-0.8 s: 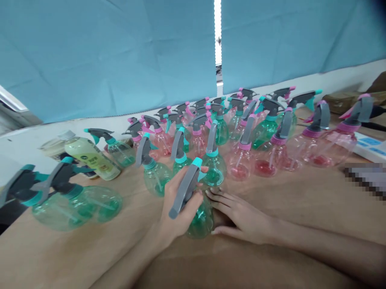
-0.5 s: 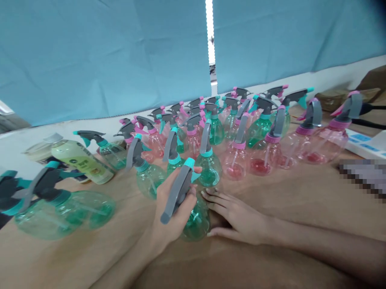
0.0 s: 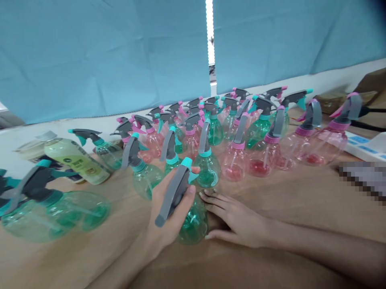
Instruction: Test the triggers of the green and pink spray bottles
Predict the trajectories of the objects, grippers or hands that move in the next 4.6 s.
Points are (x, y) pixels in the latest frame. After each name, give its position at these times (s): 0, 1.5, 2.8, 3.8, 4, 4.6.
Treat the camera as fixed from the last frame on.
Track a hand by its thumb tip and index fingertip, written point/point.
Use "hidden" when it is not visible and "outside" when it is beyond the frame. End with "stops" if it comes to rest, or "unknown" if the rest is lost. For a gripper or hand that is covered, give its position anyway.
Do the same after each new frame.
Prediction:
green spray bottle with grey trigger head: (187, 210) (182, 217) (183, 218) (184, 217) (183, 216) (185, 218)
left hand: (195, 186)/(200, 172) (185, 194)/(195, 178) (188, 191)/(195, 177) (189, 194)/(194, 191) (190, 190)/(197, 176) (200, 216)/(183, 175)

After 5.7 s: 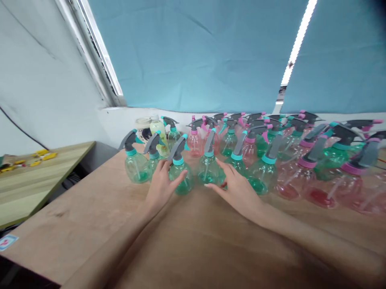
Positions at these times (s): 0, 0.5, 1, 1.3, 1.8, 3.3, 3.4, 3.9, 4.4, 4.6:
green spray bottle with grey trigger head: (179, 169) (182, 163) (182, 158) stops
green spray bottle with grey trigger head: (209, 162) (208, 160) (207, 163) (210, 175) (225, 197) (256, 208) (258, 209) (258, 209) (257, 210) (254, 207)
left hand: (185, 170)/(177, 163) (187, 165)/(179, 153) (183, 181)/(178, 163) (187, 193)/(185, 177) (188, 169)/(176, 158) (283, 193)/(292, 178) (274, 194)/(285, 181) (276, 196)/(281, 195) (271, 197)/(280, 183) (268, 193)/(273, 176)
right hand: (208, 183)/(215, 161) (204, 169)/(213, 146) (201, 171)/(211, 151) (199, 186)/(218, 172) (214, 217)/(232, 196) (268, 252)/(250, 191) (281, 250)/(259, 196) (285, 246)/(265, 204) (285, 240)/(266, 203) (285, 238)/(265, 202)

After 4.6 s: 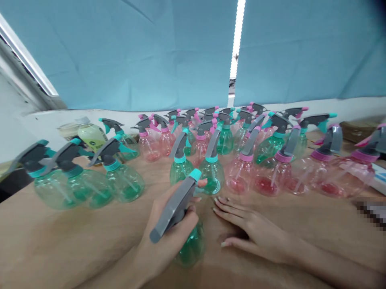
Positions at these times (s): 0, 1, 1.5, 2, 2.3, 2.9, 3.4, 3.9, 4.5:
green spray bottle with grey trigger head: (186, 226) (185, 218) (186, 219) (187, 219) (186, 219) (183, 220) (182, 211) stops
left hand: (194, 209)/(204, 185) (200, 200)/(202, 181) (194, 201)/(203, 182) (195, 202)/(203, 186) (193, 203)/(204, 186) (189, 202)/(197, 198) (189, 197)/(195, 194) (191, 195)/(197, 173) (191, 195)/(196, 183)

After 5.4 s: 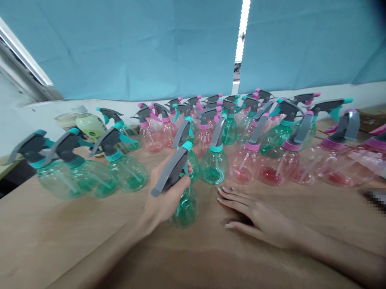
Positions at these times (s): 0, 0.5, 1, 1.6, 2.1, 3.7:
green spray bottle with grey trigger head: (181, 191) (181, 190) (182, 188) (180, 191) (177, 197) outside
left hand: (186, 178)/(190, 172) (191, 175)/(192, 158) (191, 173)/(196, 169) (190, 173)/(193, 158) (186, 178)/(192, 160) outside/(228, 237)
right hand: (230, 228)/(218, 198) (230, 228)/(218, 198) (230, 226)/(218, 198) (224, 216)/(215, 199) (221, 219)/(214, 199) outside/(237, 241)

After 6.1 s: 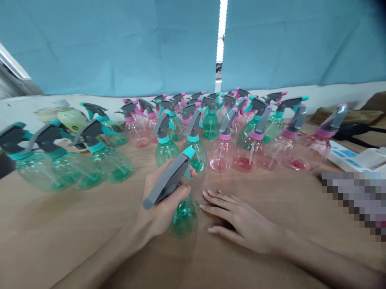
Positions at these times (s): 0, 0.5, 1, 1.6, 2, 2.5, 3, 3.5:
green spray bottle with grey trigger head: (180, 198) (179, 200) (178, 198) (175, 202) (164, 208) (138, 169) (144, 157) (142, 155)
right hand: (213, 233)/(200, 207) (212, 232)/(201, 207) (213, 230)/(202, 206) (213, 231)/(202, 207) (209, 216)/(201, 207) (167, 170)/(173, 147) (155, 156)/(172, 134) (156, 158)/(170, 150)

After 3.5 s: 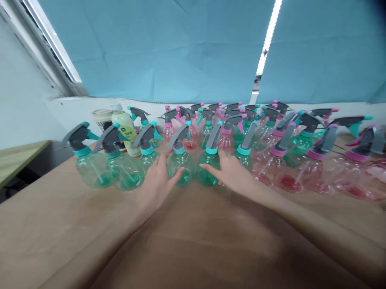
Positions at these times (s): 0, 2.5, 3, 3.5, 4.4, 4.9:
green spray bottle with grey trigger head: (180, 158) (216, 127) stops
green spray bottle with grey trigger head: (210, 159) hidden (251, 206) (234, 190) stops
right hand: (203, 164)/(212, 157) (277, 232)/(260, 203) (278, 232)/(262, 203) stops

